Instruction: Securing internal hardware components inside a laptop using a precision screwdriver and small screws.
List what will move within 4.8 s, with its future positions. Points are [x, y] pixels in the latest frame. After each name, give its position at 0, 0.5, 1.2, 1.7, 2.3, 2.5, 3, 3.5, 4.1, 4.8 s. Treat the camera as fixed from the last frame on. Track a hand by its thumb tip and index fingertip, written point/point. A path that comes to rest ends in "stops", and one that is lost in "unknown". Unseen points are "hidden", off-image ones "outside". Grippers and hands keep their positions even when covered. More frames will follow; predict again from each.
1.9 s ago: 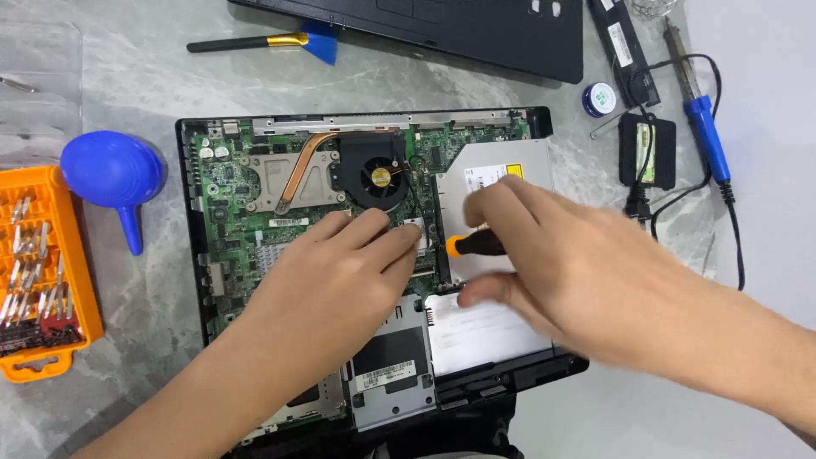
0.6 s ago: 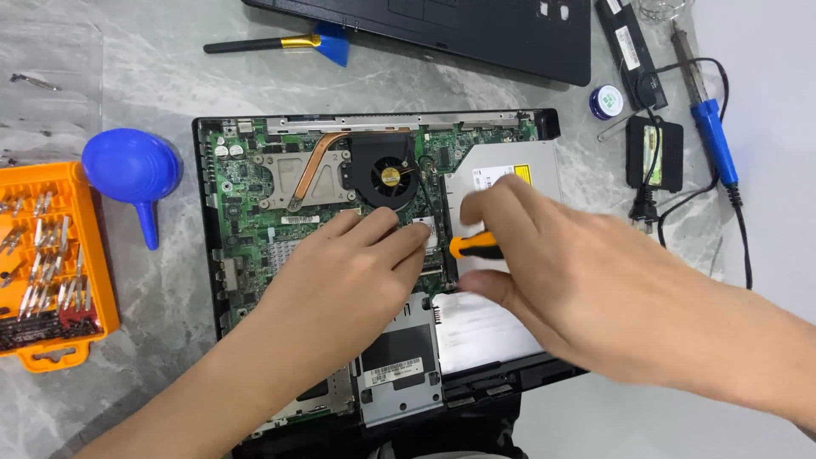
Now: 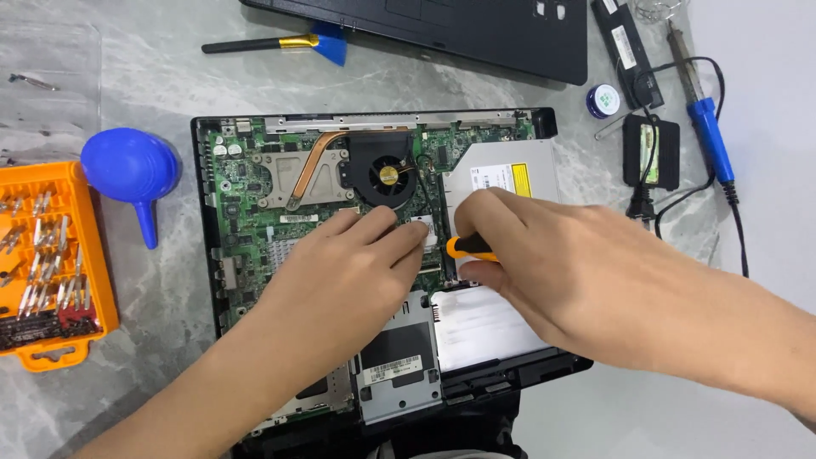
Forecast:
orange and black precision screwdriver: [469, 247] [470, 254] [463, 250] [455, 254] [460, 259] [466, 255] [467, 251] [455, 256] [457, 255] [599, 292]
left hand: [387, 262]/[406, 254] [396, 241]/[420, 234] [403, 212]/[434, 236] [418, 228]/[429, 241] [421, 236]/[413, 242] [414, 242]/[420, 239] [410, 244]/[425, 239] [405, 247]/[424, 246] [404, 247]/[427, 250] [397, 255]/[428, 244]
right hand: [474, 270]/[484, 253] [482, 275]/[492, 270] [492, 269]/[504, 271] [475, 278]/[500, 285] [458, 280]/[511, 289] [461, 280]/[508, 274] [463, 277]/[512, 264] [438, 299]/[501, 257] [451, 275]/[501, 255] [623, 287]/[604, 284]

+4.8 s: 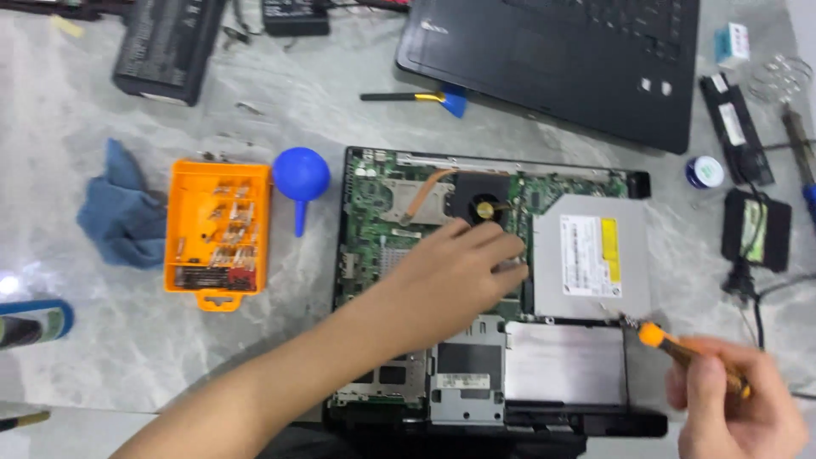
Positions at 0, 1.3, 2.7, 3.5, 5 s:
orange and black precision screwdriver: [678, 351] [652, 314] [650, 279] [234, 115] [489, 203]
left hand: [486, 277]/[514, 273] [349, 332]/[358, 304] [317, 297]/[328, 278] [310, 302]/[316, 284] [340, 326]/[354, 285]
right hand: [706, 349]/[685, 344] [665, 324]/[668, 305] [632, 300]/[650, 248] [237, 130]/[231, 102] [504, 201]/[487, 183]

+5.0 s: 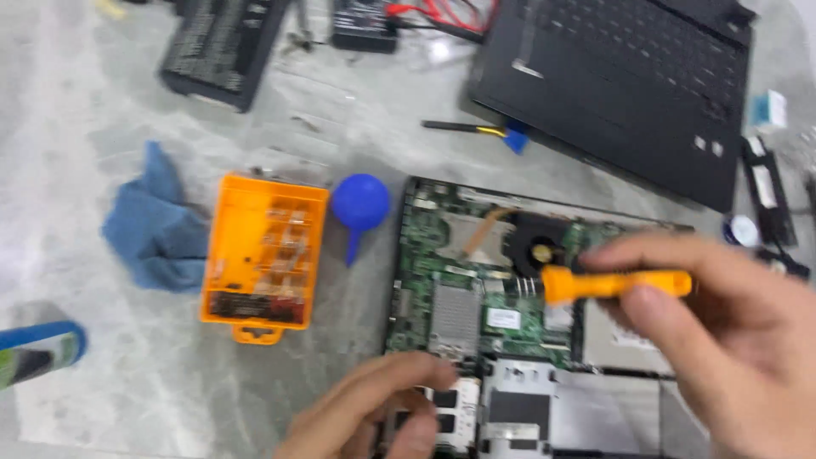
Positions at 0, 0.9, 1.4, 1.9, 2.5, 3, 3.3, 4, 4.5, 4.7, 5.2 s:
orange and black precision screwdriver: [599, 284] [652, 428] [664, 456] [653, 458] outside outside outside [645, 440] [674, 345] [652, 317] [642, 306]
tiny black screw: hidden [617, 412] [633, 441] [636, 450] outside outside outside [617, 425] [643, 336] [626, 314] [613, 304]
left hand: [428, 402]/[434, 350] [578, 414]/[561, 397] [587, 440]/[592, 424] [588, 438]/[607, 432] [592, 450]/[614, 429] [590, 448]/[605, 426] [589, 449]/[602, 428] [594, 432]/[611, 404] [508, 358]/[514, 334] [436, 336]/[439, 319] [431, 332]/[434, 316]
right hand: [622, 288]/[593, 260] [681, 440]/[656, 410] outside/[667, 441] outside/[657, 439] outside/[671, 448] outside/[665, 452] outside/[662, 452] outside/[648, 432] [697, 369]/[682, 334] [671, 337]/[651, 311] [664, 318]/[646, 298]

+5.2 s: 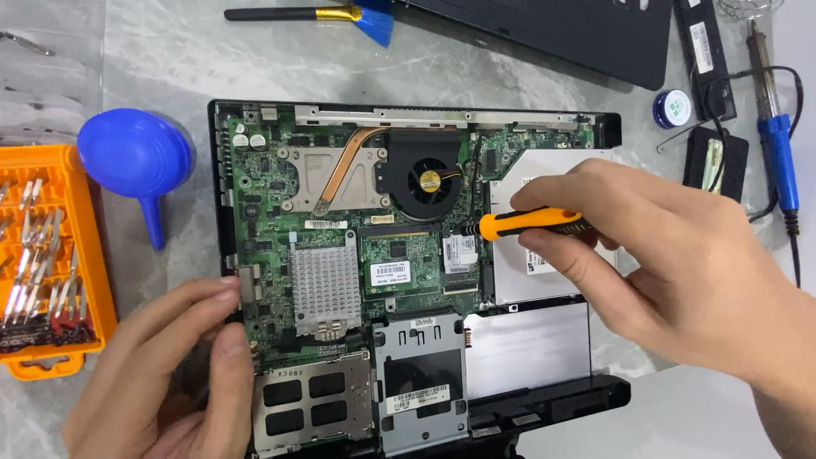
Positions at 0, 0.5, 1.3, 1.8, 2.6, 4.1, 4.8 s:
orange and black precision screwdriver: [520, 223] [523, 223] [530, 213] [531, 209] [549, 192] [518, 262] [520, 247]
tiny black screw: [458, 233] [462, 234] [468, 230] [469, 227] hidden [449, 248] [444, 247]
left hand: [230, 315]/[234, 290] [232, 309]/[236, 288] [238, 305]/[240, 283] [239, 305]/[243, 284] [467, 244]/[475, 220] [440, 252]/[444, 242] [422, 261]/[431, 218]
right hand: [547, 235]/[526, 210] [551, 236]/[530, 211] [554, 225]/[537, 204] [552, 223]/[538, 199] [578, 179]/[551, 175] [533, 293]/[531, 243] [543, 272]/[521, 235]

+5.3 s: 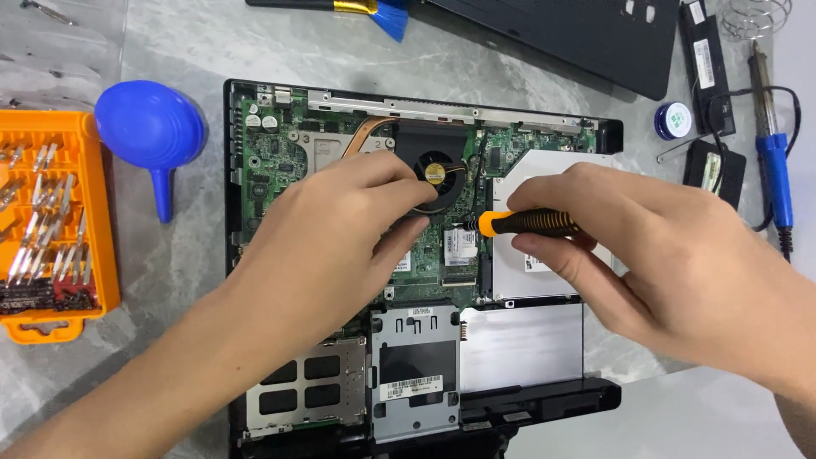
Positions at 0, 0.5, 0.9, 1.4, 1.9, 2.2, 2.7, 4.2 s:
orange and black precision screwdriver: [516, 223] [511, 221] [506, 221] [505, 219] [494, 222] [487, 224] [560, 191] [567, 221]
left hand: [413, 223]/[429, 200] [415, 215]/[429, 202] [413, 215]/[427, 203] [412, 215]/[424, 206] [413, 213]/[423, 206] [413, 212]/[425, 209] [411, 220]/[433, 211] [470, 212]/[466, 212]
right hand: [532, 244]/[518, 212] [526, 239]/[514, 211] [523, 240]/[512, 211] [519, 238]/[510, 213] [499, 243]/[506, 215] [485, 240]/[516, 214] [573, 182]/[572, 181] [578, 229]/[572, 203]

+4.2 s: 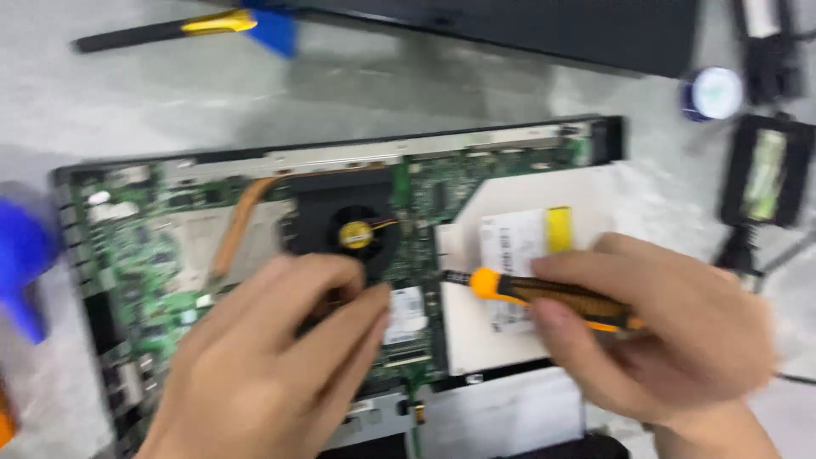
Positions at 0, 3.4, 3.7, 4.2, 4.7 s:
orange and black precision screwdriver: [529, 292] hidden outside outside hidden
open laptop chassis with exposed motherboard: [363, 360] [421, 417] outside hidden hidden
left hand: [379, 308]/[377, 304] outside outside outside outside

